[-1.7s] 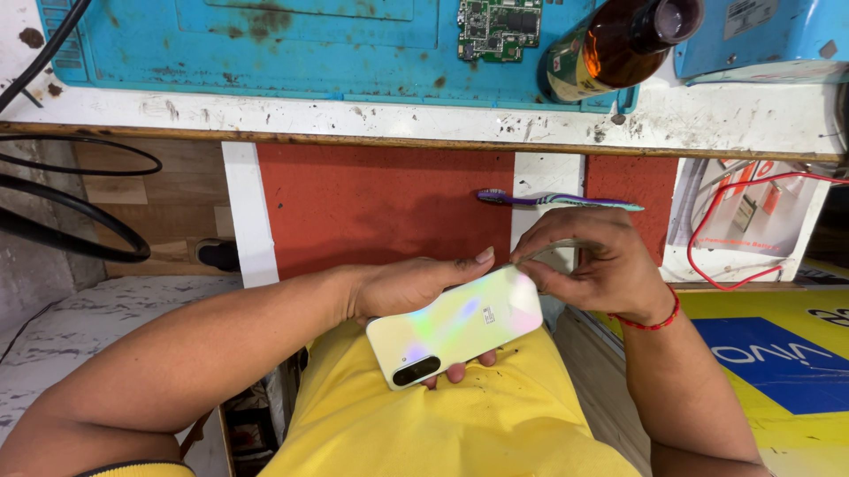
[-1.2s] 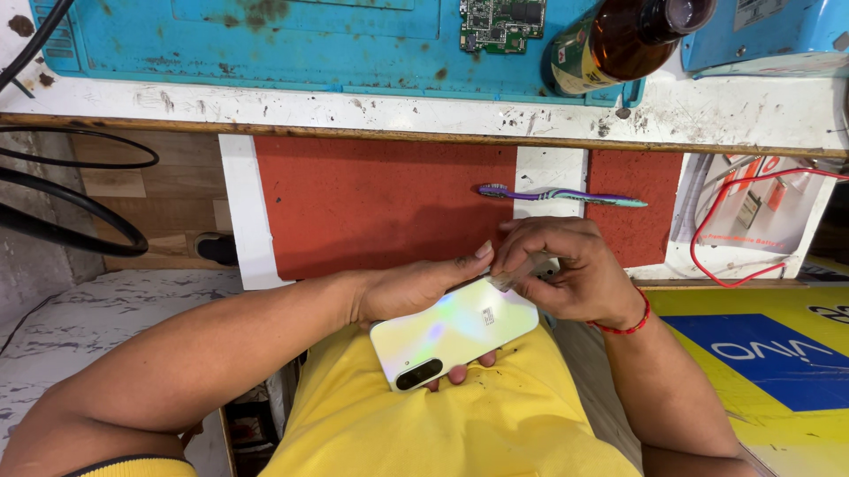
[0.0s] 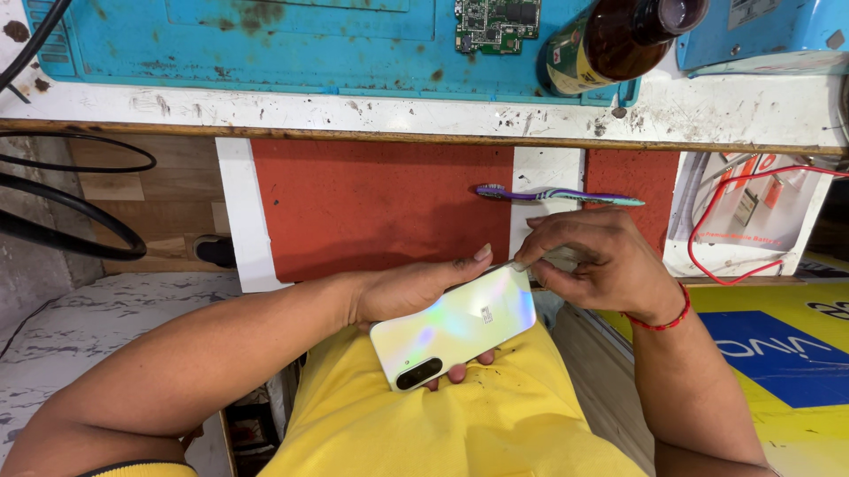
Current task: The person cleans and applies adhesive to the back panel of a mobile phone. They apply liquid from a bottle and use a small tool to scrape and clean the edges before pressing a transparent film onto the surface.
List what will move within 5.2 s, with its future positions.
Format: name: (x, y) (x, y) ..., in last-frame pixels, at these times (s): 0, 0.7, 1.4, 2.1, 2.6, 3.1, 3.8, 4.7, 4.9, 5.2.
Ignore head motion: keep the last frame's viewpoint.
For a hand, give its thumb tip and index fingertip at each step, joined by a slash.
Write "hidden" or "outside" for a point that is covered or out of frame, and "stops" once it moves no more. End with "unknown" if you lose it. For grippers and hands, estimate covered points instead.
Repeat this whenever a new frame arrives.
iridescent pale green smartphone: (452, 326) (453, 325) (455, 322) (451, 325) (452, 328) (452, 329) (464, 271) (420, 282) stops
transparent plastic film: (550, 260) (561, 264) (543, 249) (516, 258) (514, 261) (538, 263) (590, 226) (532, 283) (528, 290) (523, 290)
left hand: (482, 247)/(505, 326) (483, 249)/(510, 328) (482, 245)/(506, 326) (477, 242)/(505, 322) (481, 243)/(504, 329) (480, 244)/(507, 326) (315, 190)/(467, 230) (364, 263)/(441, 214) (376, 265)/(449, 220) (378, 269)/(449, 227)
right hand: (534, 265)/(529, 258) (533, 270)/(535, 257) (531, 256)/(524, 244) (516, 265)/(509, 246) (515, 268)/(509, 252) (538, 273)/(510, 262) (548, 261)/(555, 225) (500, 309)/(516, 293) stops

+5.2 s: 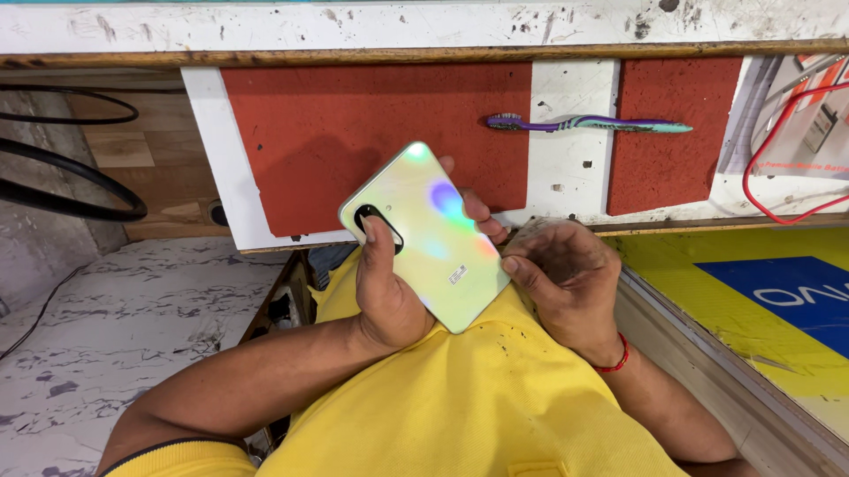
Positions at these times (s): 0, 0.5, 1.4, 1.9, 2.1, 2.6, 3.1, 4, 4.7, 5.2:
iridescent pale green smartphone: (424, 237) (425, 240) (423, 236) (422, 239) (419, 234) (382, 166) (312, 156) (323, 152) (308, 128) (319, 124)
transparent plastic film: (541, 242) (543, 244) (520, 244) (522, 245) (524, 237) (544, 156) (474, 100) (478, 103) (470, 51) (477, 51)
brown bottle with label: outside outside outside outside outside outside outside (764, 119) (655, 54) (679, 29)
left hand: (365, 219)/(450, 170) (366, 220)/(450, 176) (357, 205)/(448, 173) (351, 208)/(446, 172) (341, 200)/(441, 162) (246, 138)/(384, 63) (139, 125)/(281, 31) (152, 122)/(289, 37) (125, 96)/outside (134, 94)/outside
right hand: (511, 260)/(528, 245) (506, 274)/(520, 263) (502, 274)/(507, 261) (499, 280)/(505, 269) (504, 277)/(511, 262) (593, 215)/(633, 146) outside (634, 134)/outside (693, 65)/(625, 17) (724, 35)/(647, 16)

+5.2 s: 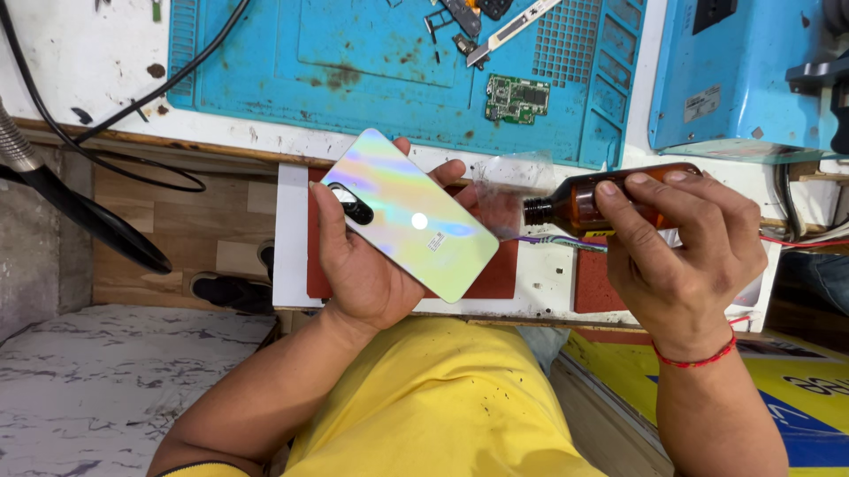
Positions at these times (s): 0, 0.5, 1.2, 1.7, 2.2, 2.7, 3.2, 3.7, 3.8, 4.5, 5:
iridescent pale green smartphone: (410, 216) (413, 221) (410, 219) (408, 216) (418, 227) (440, 288) (435, 305) (427, 304) (430, 302) (427, 291) (432, 291)
transparent plastic film: (511, 192) (500, 204) (525, 192) (516, 190) (535, 222) (523, 299) (512, 310) (506, 313) (507, 312) (509, 308) (511, 305)
brown bottle with label: (613, 200) (623, 199) (655, 142) (655, 102) (614, 140) stops
left hand: (309, 185)/(406, 146) (309, 184)/(409, 143) (302, 187)/(399, 142) (299, 184)/(400, 137) (320, 193)/(422, 151) (401, 250)/(463, 242) (391, 273)/(456, 259) (379, 273)/(450, 256) (381, 272)/(452, 256) (373, 271)/(444, 244) (376, 269)/(450, 241)
right hand: (635, 204)/(598, 192) (635, 195)/(612, 187) (608, 154)/(690, 129) (604, 122)/(688, 96) (559, 269)/(583, 210) (499, 324)/(503, 314) (490, 339)/(491, 332) (490, 343)/(494, 338) (491, 341)/(494, 335) (490, 339)/(493, 334) (492, 334)/(497, 329)

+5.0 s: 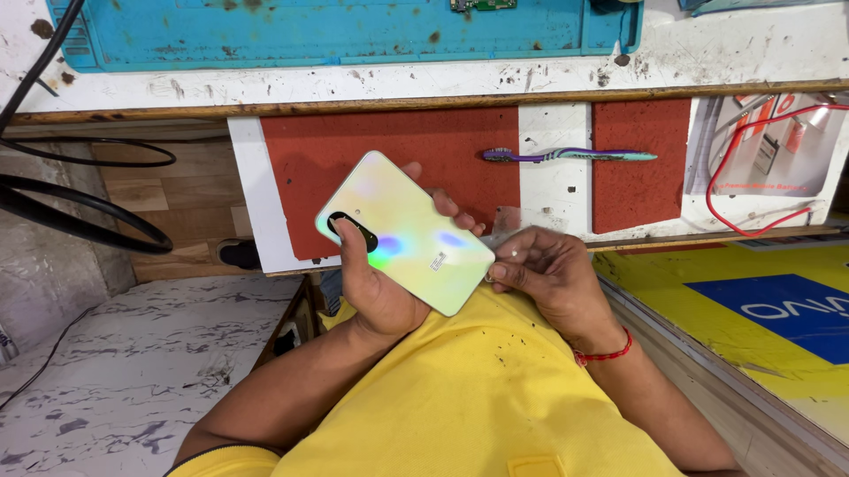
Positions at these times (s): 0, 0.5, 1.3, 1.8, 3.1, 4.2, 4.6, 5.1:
iridescent pale green smartphone: (405, 233) (402, 219) (416, 220) (422, 223) (416, 231) (413, 233) (408, 233) (407, 222)
transparent plastic film: (513, 235) (521, 233) (552, 223) (550, 245) (540, 246) (540, 246) (549, 211) (521, 226)
left hand: (331, 218)/(419, 171) (321, 208)/(411, 156) (317, 210)/(419, 150) (322, 233)/(428, 162) (334, 268)/(429, 172) (347, 274)/(430, 173) (338, 265)/(429, 179) (320, 227)/(424, 163)
right hand: (495, 269)/(500, 263) (490, 268)/(495, 262) (527, 248)/(532, 237) (528, 251)/(542, 239) (520, 249)/(536, 244) (511, 241)/(528, 235) (502, 241)/(517, 232) (497, 269)/(503, 253)

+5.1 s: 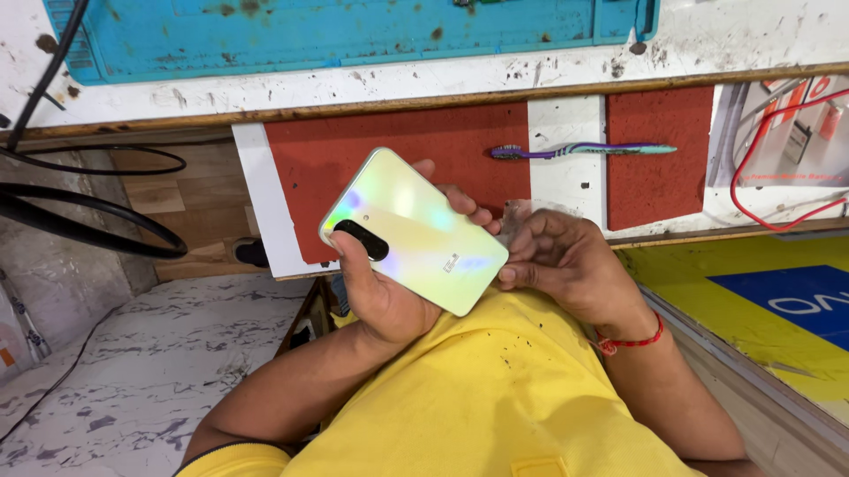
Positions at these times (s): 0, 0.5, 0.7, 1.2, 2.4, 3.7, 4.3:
iridescent pale green smartphone: (414, 232) (407, 219) (410, 217) (412, 215) (405, 214) (486, 259) (495, 300)
transparent plastic film: (531, 228) (521, 215) (522, 215) (528, 215) (517, 225) (595, 225) (569, 222)
left hand: (326, 240)/(430, 170) (305, 225)/(407, 153) (306, 218)/(406, 146) (315, 222)/(416, 145) (310, 219)/(403, 147) (312, 296)/(491, 214) (501, 296)/(554, 292)
right hand: (507, 272)/(513, 255) (513, 249)/(515, 234) (507, 253)/(511, 237) (514, 250)/(516, 233) (498, 256)/(508, 234) (590, 236)/(584, 202) (562, 238)/(547, 226)

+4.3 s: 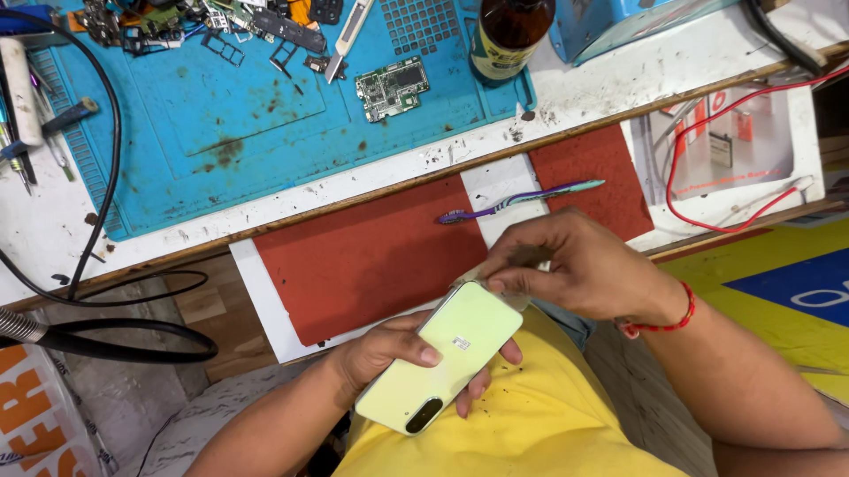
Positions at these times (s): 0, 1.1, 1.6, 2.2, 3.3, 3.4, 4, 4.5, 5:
transparent plastic film: (501, 273) (521, 295) (521, 292) (526, 293) (524, 300) (526, 306) (535, 310) (529, 313) (528, 316)
left hand: (435, 355)/(502, 339) (437, 350)/(498, 351) (441, 352)/(501, 347) (443, 351)/(501, 346) (446, 352)/(501, 353) (445, 351)/(503, 346) (446, 342)/(503, 346) (446, 344)/(498, 356) (446, 346)/(499, 355)
right hand: (498, 288)/(484, 281) (504, 317)/(498, 307) (501, 314)/(494, 303) (504, 315)/(497, 303) (510, 322)/(507, 312) (511, 332)/(508, 322) (520, 321)/(509, 307) (514, 311)/(506, 305) (507, 329)/(501, 320)

